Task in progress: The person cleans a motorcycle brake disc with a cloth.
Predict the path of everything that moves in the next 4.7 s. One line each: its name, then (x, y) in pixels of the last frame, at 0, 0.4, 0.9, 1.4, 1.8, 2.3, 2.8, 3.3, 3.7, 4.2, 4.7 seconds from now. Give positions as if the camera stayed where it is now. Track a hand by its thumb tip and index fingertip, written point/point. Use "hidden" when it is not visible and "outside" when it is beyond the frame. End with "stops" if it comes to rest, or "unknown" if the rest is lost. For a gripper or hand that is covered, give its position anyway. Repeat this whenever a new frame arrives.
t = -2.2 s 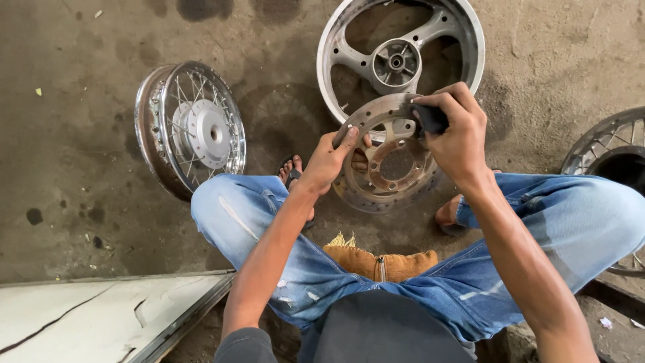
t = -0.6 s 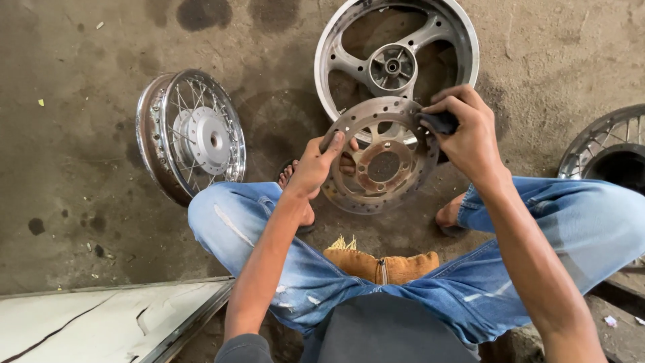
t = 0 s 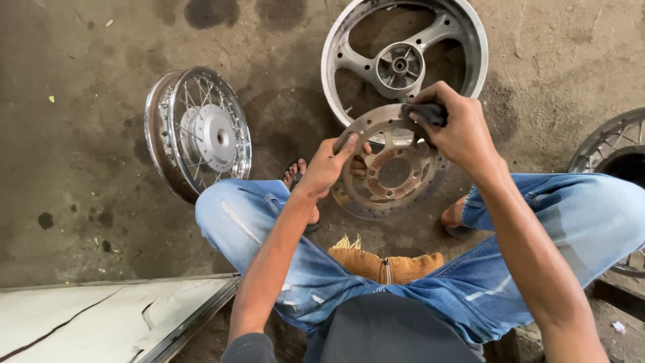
drilled metal brake disc: (390, 163) (371, 144) (374, 145) (386, 152) (391, 162) (391, 156) (391, 161) (387, 158) stops
dark cloth: (428, 115) (451, 158) (444, 131) (447, 114) (412, 125) (429, 118) (431, 115) (420, 118) (425, 114) (407, 124) (426, 119)
left hand: (354, 135)/(365, 152) (323, 123)/(338, 137) (331, 126)/(342, 129) (340, 136)/(353, 138) (355, 141)/(365, 146) (352, 140)/(362, 145) (356, 142)/(366, 146) (352, 140)/(363, 138) (357, 143)/(361, 153) (362, 148)/(369, 146) (358, 147)/(366, 145)
right hand: (412, 116)/(421, 101) (430, 138)/(431, 117) (429, 115)/(427, 109) (429, 110)/(446, 94) (402, 127)/(399, 110) (412, 121)/(411, 104) (422, 122)/(417, 103) (411, 115)/(413, 102) (407, 114)/(411, 103) (396, 129)/(394, 114) (407, 119)/(412, 108)

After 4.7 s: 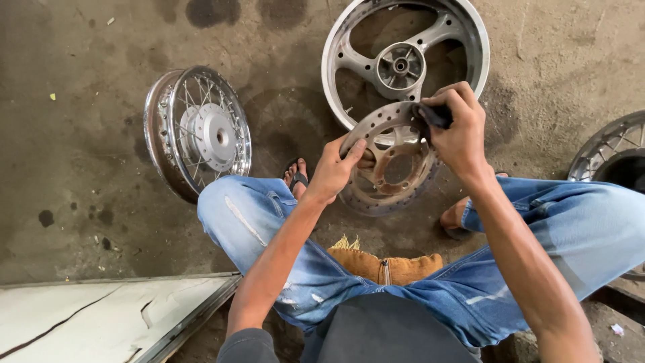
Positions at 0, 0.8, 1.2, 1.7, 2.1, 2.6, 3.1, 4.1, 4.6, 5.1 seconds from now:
drilled metal brake disc: (392, 159) (384, 145) (383, 145) (387, 147) (389, 151) (393, 154) (398, 155) (390, 135) (402, 159) (393, 149)
dark cloth: (434, 116) (439, 120) (450, 136) (447, 126) (445, 120) (448, 109) (452, 104) (450, 146) (449, 123) (441, 119)
left hand: (364, 143)/(372, 142) (352, 134)/(360, 130) (343, 130)/(354, 128) (346, 131)/(356, 129) (346, 132)/(358, 130) (350, 132)/(361, 133) (361, 136)/(369, 137) (341, 122)/(352, 119) (367, 128)/(381, 138) (342, 121)/(361, 132)
right hand: (415, 115)/(421, 105) (425, 114)/(439, 102) (438, 120)/(452, 107) (431, 120)/(444, 104) (430, 115)/(446, 99) (432, 106)/(447, 93) (433, 103)/(452, 91) (441, 123)/(450, 107) (433, 127)/(432, 107) (426, 115)/(436, 100)

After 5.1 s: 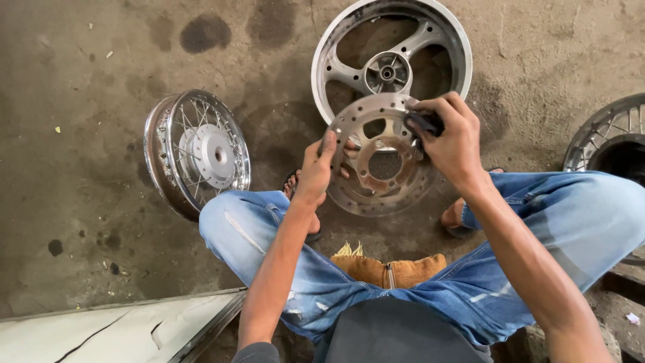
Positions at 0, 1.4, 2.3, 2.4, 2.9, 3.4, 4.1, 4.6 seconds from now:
drilled metal brake disc: (382, 156) (370, 155) (374, 155) (370, 154) (383, 162) (389, 165) (386, 162) (393, 170)
dark cloth: (424, 124) (413, 137) (395, 126) (409, 125) (409, 127) (409, 121) (396, 136) (400, 133)
left hand: (330, 133)/(351, 142) (320, 138)/(340, 149) (327, 138)/(347, 148) (324, 137)/(344, 147) (344, 141)/(361, 152) (350, 140)/(366, 144) (342, 140)/(360, 145) (356, 145)/(365, 151)
right hand: (409, 122)/(418, 106) (410, 142)/(402, 120) (388, 135)/(386, 113) (400, 132)/(396, 112) (400, 133)/(392, 115) (397, 129)/(394, 115) (390, 135)/(385, 120) (393, 136)/(391, 118)

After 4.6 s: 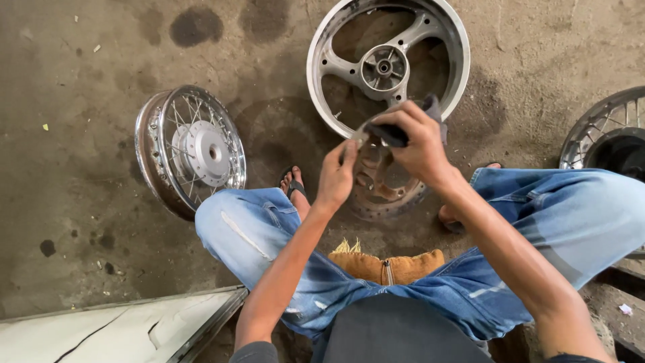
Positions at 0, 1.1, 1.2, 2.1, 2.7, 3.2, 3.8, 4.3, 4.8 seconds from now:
drilled metal brake disc: (389, 168) (357, 145) (357, 145) (376, 166) stops
dark cloth: (395, 132) (426, 134) (418, 135) (417, 115) (394, 115) (390, 122) (391, 122) (381, 133) (377, 133)
left hand: (351, 144)/(361, 150) (299, 141)/(320, 142) (301, 143)/(321, 144) (329, 140)/(348, 156) (339, 143)/(351, 154) (333, 142)/(345, 158) stops
right hand: (388, 135)/(386, 117) (416, 107)/(419, 95) (415, 107)/(416, 105) (411, 103)/(419, 99) (388, 136)/(376, 118) (380, 147)/(371, 126) (389, 137)/(378, 115) (380, 145)/(367, 126) (381, 145)/(360, 121)

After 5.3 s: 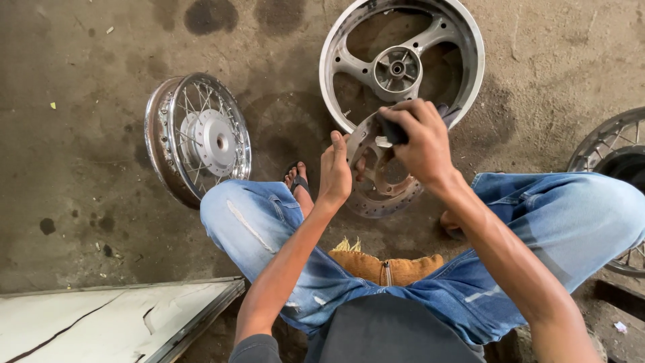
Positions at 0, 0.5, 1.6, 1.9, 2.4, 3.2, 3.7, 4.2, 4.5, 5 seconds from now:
drilled metal brake disc: (386, 163) (387, 160) (386, 154) (379, 150) (380, 152) (378, 151) (389, 160) (370, 142) (380, 152) (374, 146)
dark cloth: (395, 129) (409, 115) (425, 123) (433, 137) (425, 134) (427, 132) (415, 131) (423, 139) (420, 126) (425, 129)
left hand: (334, 133)/(365, 142) (346, 132)/(361, 154) (333, 133)/(352, 148) (327, 131)/(347, 145) (327, 131)/(348, 148) (324, 131)/(346, 144) (343, 136)/(360, 152) (313, 127)/(338, 140) (327, 133)/(348, 145) (316, 129)/(340, 144)
right hand: (391, 141)/(378, 115) (400, 123)/(394, 102) (411, 122)/(415, 106) (419, 133)/(418, 116) (415, 132)/(410, 116) (416, 128)/(418, 111) (401, 133)/(397, 117) (414, 123)/(416, 111) (408, 122)/(413, 109) (411, 124)/(418, 111)

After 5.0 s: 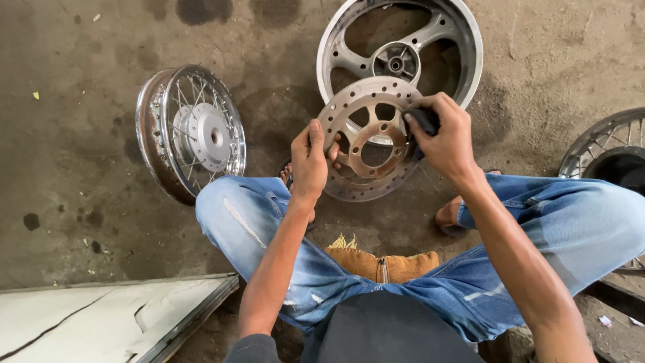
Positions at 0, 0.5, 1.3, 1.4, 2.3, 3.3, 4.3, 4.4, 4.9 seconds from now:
drilled metal brake disc: (372, 140) (386, 151) (370, 137) (373, 138) (375, 138) (382, 143) stops
dark cloth: (423, 124) (420, 122) (408, 135) (426, 121) (406, 132) (393, 147) (383, 159) (399, 136) (399, 130)
left hand: (314, 122)/(337, 138) (335, 128)/(353, 146) (310, 124)/(334, 139) (314, 125)/(337, 140) (315, 124)/(338, 137) (326, 128)/(348, 139) stops
right hand: (409, 119)/(416, 106) (405, 115)/(411, 104) (399, 138)/(400, 116) (409, 123)/(415, 100) (403, 132)/(404, 110) (388, 142)/(390, 120) (374, 159)/(383, 143) (384, 138)/(397, 125) (384, 134)/(397, 122)

